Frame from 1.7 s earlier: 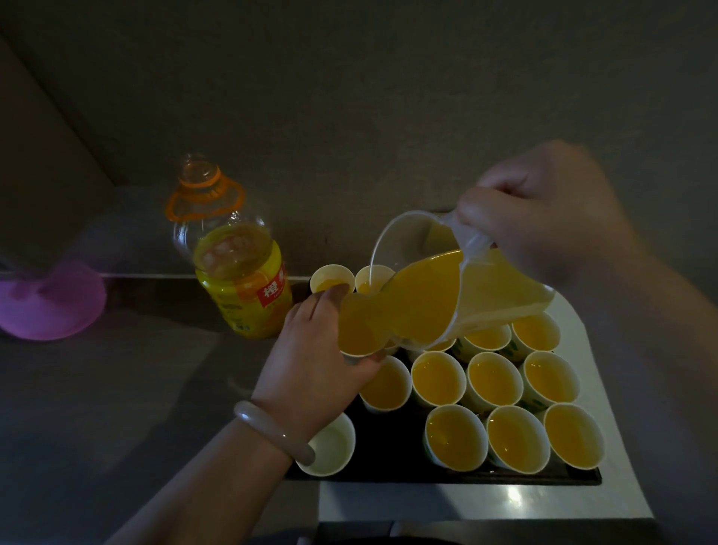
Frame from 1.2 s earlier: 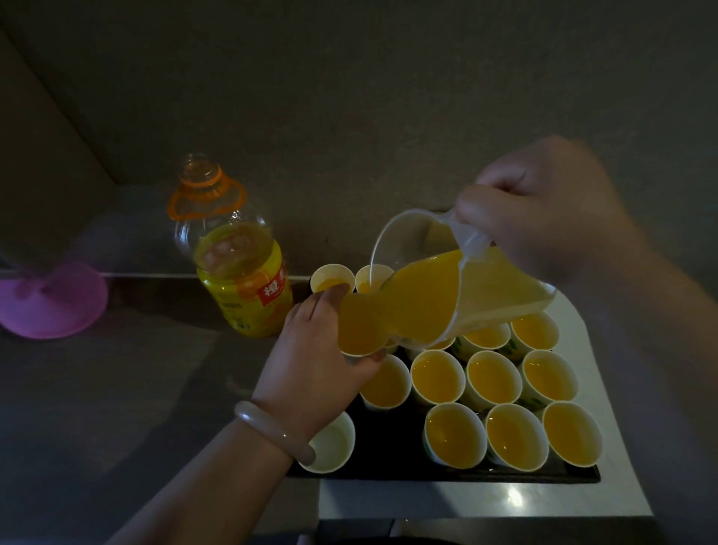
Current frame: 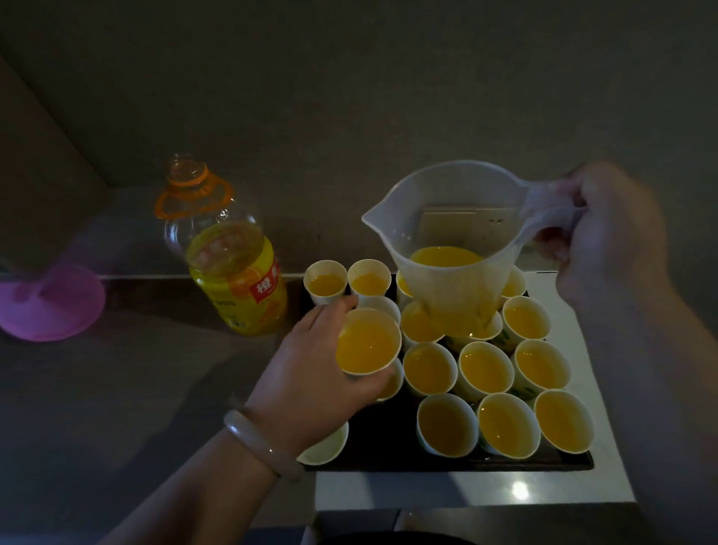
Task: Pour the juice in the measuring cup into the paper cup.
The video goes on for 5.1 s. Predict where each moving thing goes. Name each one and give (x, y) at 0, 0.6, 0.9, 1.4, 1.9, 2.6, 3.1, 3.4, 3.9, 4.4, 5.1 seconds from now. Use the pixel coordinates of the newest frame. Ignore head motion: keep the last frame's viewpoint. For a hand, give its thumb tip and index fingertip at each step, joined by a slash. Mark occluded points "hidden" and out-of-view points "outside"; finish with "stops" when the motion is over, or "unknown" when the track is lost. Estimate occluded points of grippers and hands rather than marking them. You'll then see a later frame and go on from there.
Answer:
clear plastic measuring cup: (454, 242) (466, 254) (462, 259) (463, 264) (460, 265) (444, 265) (431, 264) (410, 261) (396, 266) (391, 263) (384, 263)
white paper cup: (368, 342) (402, 421) (399, 424) (397, 433) (395, 434) (394, 431) (387, 425) stops
white paper cup: (326, 447) (326, 447) (326, 447) (326, 447) (326, 447) (326, 447) (326, 447) (326, 447) (301, 444) (286, 445) (239, 333)
left hand: (398, 371)/(368, 290) (418, 454)/(419, 362) (414, 459)/(410, 372) (403, 474)/(405, 396) (392, 473)/(406, 401) (384, 468)/(407, 399) (365, 436)/(355, 369) (345, 468)/(317, 382) (338, 474)/(315, 395) (328, 467)/(317, 398) (326, 358)/(292, 291)
right hand: (556, 182)/(544, 205) (571, 196)/(578, 226) (565, 205)/(577, 226) (562, 217)/(564, 240) (559, 211)/(569, 237) (535, 208)/(534, 230) (523, 209)/(528, 235) (498, 201)/(502, 228) (482, 205)/(475, 232) (480, 202)/(475, 227) (458, 186)/(456, 224)

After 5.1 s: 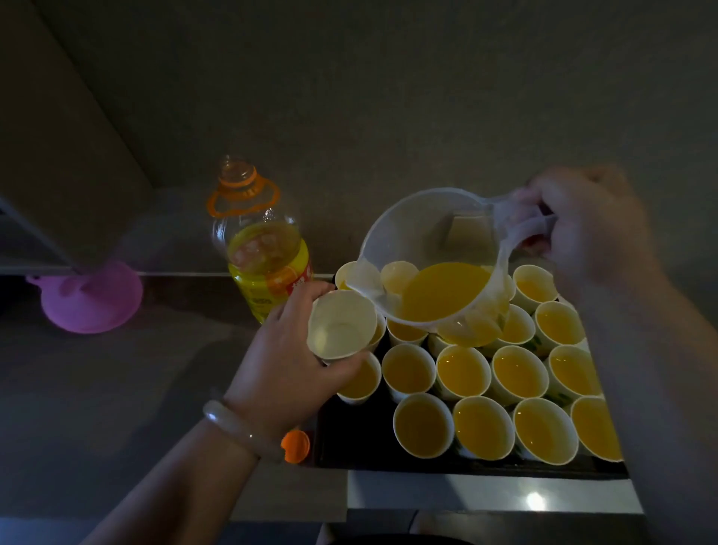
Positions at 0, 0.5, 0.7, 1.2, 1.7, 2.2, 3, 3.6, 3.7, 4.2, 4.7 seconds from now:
clear plastic measuring cup: (438, 264) (430, 272) (427, 275) (423, 273) (422, 272) (421, 271) (427, 269) (430, 270) (428, 268) (442, 262) (446, 274)
white paper cup: (341, 325) (349, 311) (350, 311) (349, 312) (350, 311) (350, 312) (352, 313) (349, 316) (348, 317) (343, 330) (348, 409)
left hand: (373, 356)/(342, 290) (384, 345)/(348, 278) (386, 345)/(346, 274) (383, 341)/(345, 273) (385, 342)/(348, 275) (387, 342)/(347, 275) (390, 339)/(349, 275) (389, 342)/(348, 279) (386, 343)/(347, 280) (379, 358)/(342, 293) (379, 453)/(364, 360)
right hand: (514, 191)/(515, 227) (460, 196)/(501, 223) (443, 196)/(487, 219) (429, 200)/(489, 206) (429, 199)/(490, 204) (429, 196)/(489, 206) (434, 191)/(494, 201) (465, 190)/(504, 220) (477, 190)/(504, 226) (530, 188)/(526, 208) (534, 206)/(538, 215)

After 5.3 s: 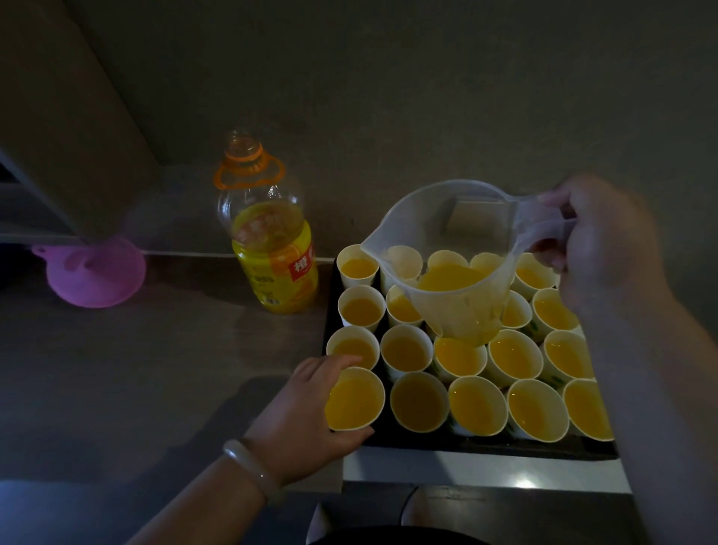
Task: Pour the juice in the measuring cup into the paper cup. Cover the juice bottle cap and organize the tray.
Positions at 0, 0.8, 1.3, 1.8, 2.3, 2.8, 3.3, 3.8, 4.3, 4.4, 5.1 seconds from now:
clear plastic measuring cup: (451, 256) (456, 268) (439, 263) (321, 250) (195, 291) (181, 306) (200, 325) (205, 306) stops
orange bottle cap: (291, 424) (291, 424) (291, 424) (291, 424) (291, 424) (291, 424) (291, 424) (291, 424) (295, 420) (292, 421) (266, 276)
left hand: (377, 435)/(368, 360) (385, 426)/(375, 357) (386, 439)/(370, 356) (260, 391)/(263, 374) (205, 414)/(217, 410) (200, 415)/(212, 415) (208, 415)/(220, 416) (274, 449)/(279, 409) (291, 426)/(301, 388) (291, 426)/(298, 387) (282, 298)/(261, 248)
right hand: (542, 189)/(536, 195) (544, 193)/(532, 204) (523, 196)/(518, 211) (438, 191)/(432, 215) (307, 251)/(306, 275) (276, 278)/(276, 295) (284, 295)/(283, 307) (326, 272)/(314, 277) (325, 290)/(314, 291) (326, 288)/(315, 288) (266, 269)/(256, 241)

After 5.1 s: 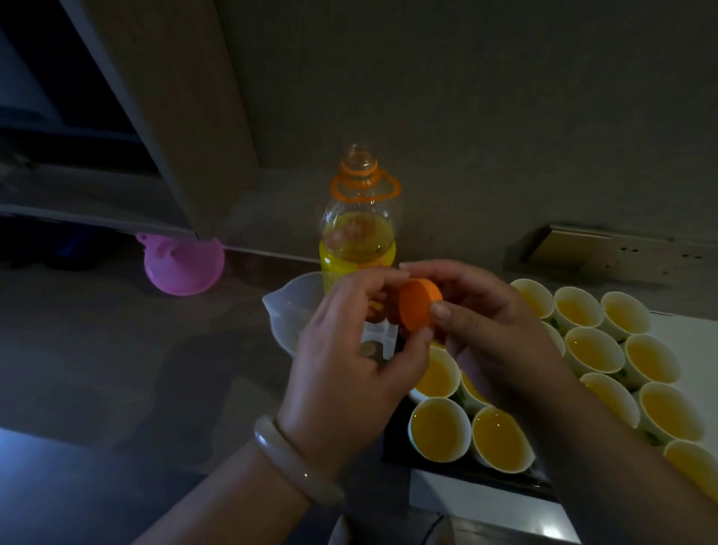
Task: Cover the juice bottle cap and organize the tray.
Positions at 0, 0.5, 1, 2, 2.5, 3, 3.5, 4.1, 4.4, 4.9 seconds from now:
orange bottle cap: (420, 305) (420, 158) (364, 146) (359, 152) (361, 150) (361, 150) (362, 144) (361, 147) (363, 136) (357, 142)
left hand: (427, 327)/(411, 275) (352, 188)/(325, 155) (387, 205)/(340, 154) (385, 210)/(331, 164) (387, 210)/(332, 164) (382, 213)/(332, 165) (382, 215)/(331, 164) (378, 222)/(330, 167) (381, 219)/(331, 166) (374, 221)/(327, 166)
right hand: (428, 299)/(399, 265) (412, 177)/(416, 142) (348, 160)/(354, 128) (344, 165)/(339, 135) (335, 166)/(350, 140) (349, 163)/(350, 142) (351, 161)/(334, 134) (355, 166)/(336, 147) (357, 156)/(336, 131) (325, 156)/(357, 136)

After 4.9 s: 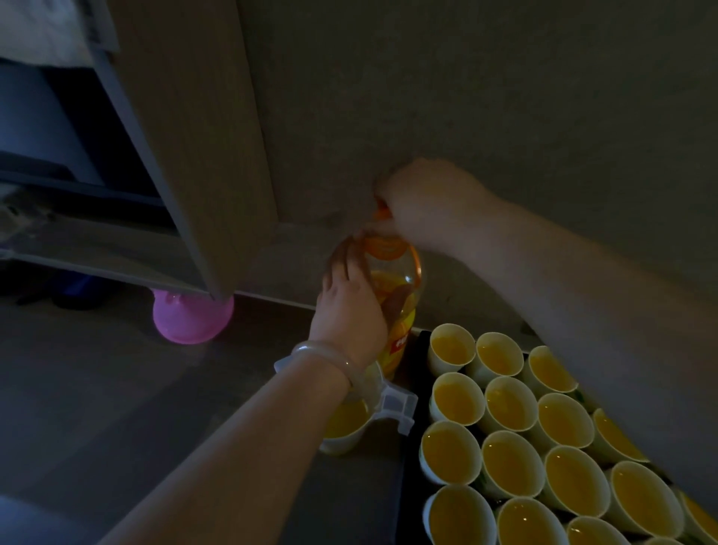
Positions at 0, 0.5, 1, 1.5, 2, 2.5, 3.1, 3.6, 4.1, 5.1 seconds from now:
orange bottle cap: (384, 211) (387, 225) (381, 219) (384, 220) (387, 222) (383, 217) (385, 220) (378, 218) (385, 223) (366, 218)
left hand: (397, 289)/(350, 230) (404, 283)/(355, 230) (398, 287)/(354, 229) (401, 287)/(354, 231) (401, 288)/(359, 232) (403, 282)/(356, 228) (399, 286)/(357, 232) (404, 282)/(356, 225) (388, 287)/(355, 234) (375, 275)/(347, 228)
right hand: (350, 225)/(382, 203) (362, 200)/(385, 193) (368, 228)/(387, 207) (385, 231)/(362, 206) (383, 243)/(362, 202) (365, 233)/(375, 221) (377, 240)/(366, 201) (367, 225)/(377, 219) (361, 240)/(382, 203) (346, 220)/(367, 201)

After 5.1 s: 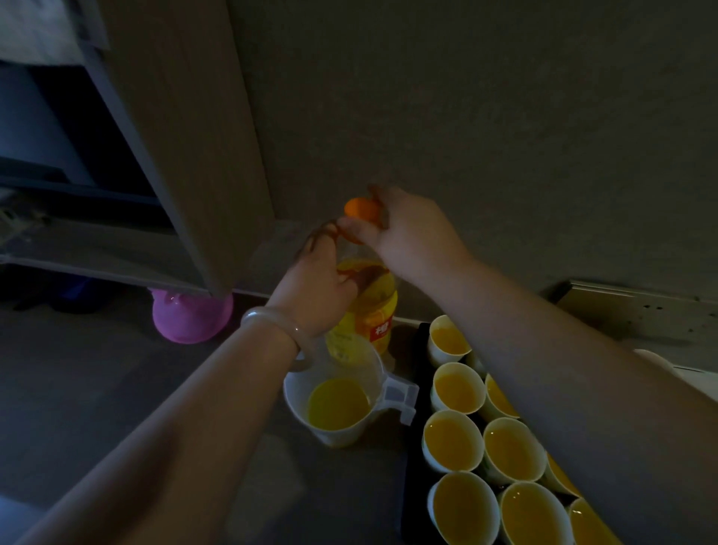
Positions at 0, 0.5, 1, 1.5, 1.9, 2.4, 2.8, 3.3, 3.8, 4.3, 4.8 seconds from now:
clear plastic measuring cup: (335, 390) (349, 391) (336, 409) (320, 398) (313, 392) stops
left hand: (373, 267)/(344, 221) (346, 361)/(336, 320) (317, 422)/(287, 369) (315, 416)/(275, 363) (317, 431)/(259, 369) (332, 461)/(269, 375) (442, 453)/(427, 378) (473, 422)/(445, 372) (468, 396)/(441, 362) (425, 389)/(418, 363) (434, 409)/(426, 387)
right hand: (342, 213)/(363, 194) (369, 401)/(390, 404) (341, 438)/(384, 462) (328, 446)/(340, 467) (315, 471)/(308, 462) (340, 473)/(323, 470) (437, 413)/(421, 421) (566, 389)/(554, 384) (689, 397)/(671, 377) outside (711, 475)/(708, 473)

